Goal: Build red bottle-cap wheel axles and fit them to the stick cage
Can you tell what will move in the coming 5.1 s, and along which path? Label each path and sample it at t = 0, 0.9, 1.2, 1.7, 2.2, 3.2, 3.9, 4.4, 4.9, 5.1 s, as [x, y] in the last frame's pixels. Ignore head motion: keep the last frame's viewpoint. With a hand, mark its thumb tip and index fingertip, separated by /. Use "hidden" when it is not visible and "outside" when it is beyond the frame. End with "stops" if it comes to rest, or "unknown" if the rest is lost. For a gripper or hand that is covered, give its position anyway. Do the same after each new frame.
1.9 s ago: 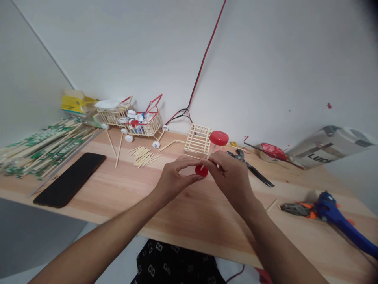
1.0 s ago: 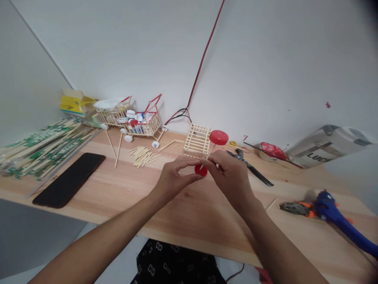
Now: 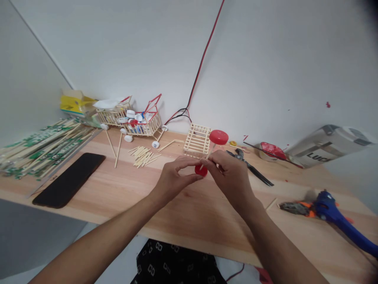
stick axle with two red bottle-cap wheels: [209, 155] [209, 155] [209, 156] [209, 156] [209, 156] [209, 164] [197, 176] stops
left hand: [203, 177]/[205, 163] [202, 178]/[204, 163] [202, 177]/[204, 163] [202, 177]/[204, 164] [202, 177]/[204, 164] [202, 189]/[205, 174] [192, 192]/[195, 187] [188, 197]/[191, 184] [191, 192]/[188, 189] [190, 192]/[188, 189]
right hand: [205, 160]/[212, 173] [204, 160]/[213, 172] [205, 160]/[213, 173] [205, 160]/[212, 173] [205, 161]/[211, 173] [205, 171]/[213, 185] [194, 181]/[199, 192] [194, 182]/[199, 192] [195, 183]/[196, 191] [195, 183]/[196, 191]

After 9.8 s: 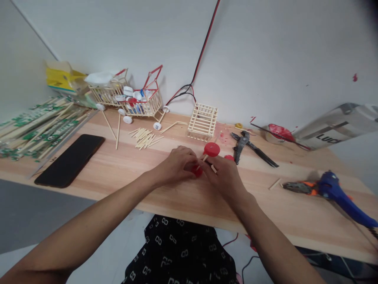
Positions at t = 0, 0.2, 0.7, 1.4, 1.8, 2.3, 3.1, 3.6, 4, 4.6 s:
stick axle with two red bottle-cap wheels: [204, 159] [204, 160] [204, 160] [204, 160] [209, 158] [218, 154] [220, 155] [220, 156] [221, 156] [226, 156]
left hand: [198, 175]/[199, 170] [198, 176]/[198, 169] [199, 176]/[198, 170] [198, 175]/[199, 169] [195, 178]/[200, 167] [197, 174]/[204, 158] [200, 172]/[204, 161] [200, 171]/[204, 160] [201, 171]/[204, 159] [202, 170]/[207, 156]
right hand: [201, 162]/[200, 169] [201, 162]/[203, 171] [200, 162]/[206, 173] [201, 162]/[206, 173] [204, 160]/[204, 167] [213, 156]/[210, 161] [213, 157]/[209, 163] [213, 158]/[209, 163] [213, 158]/[209, 163] [217, 158]/[210, 163]

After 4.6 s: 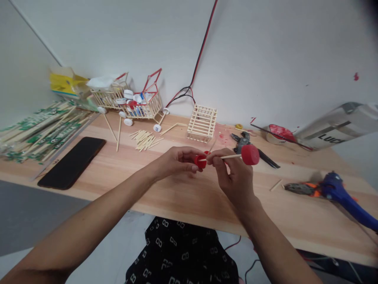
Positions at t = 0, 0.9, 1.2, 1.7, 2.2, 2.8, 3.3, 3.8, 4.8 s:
stick axle with two red bottle-cap wheels: [224, 157] [221, 158] [223, 156] [232, 147] [236, 143] [237, 144] [231, 145] [231, 151] [184, 148]
left hand: [201, 171]/[206, 158] [200, 171]/[203, 157] [198, 174]/[206, 152] [198, 169]/[204, 147] [198, 166]/[202, 147] [199, 163]/[202, 143] [200, 146]/[205, 137] [214, 150]/[213, 152] [175, 145]/[177, 147]
right hand: [215, 160]/[209, 165] [212, 160]/[204, 161] [215, 157]/[207, 158] [230, 145]/[223, 147] [236, 141]/[238, 144] [237, 141]/[236, 141] [228, 143]/[219, 143] [220, 148]/[215, 161] [195, 181]/[184, 181]

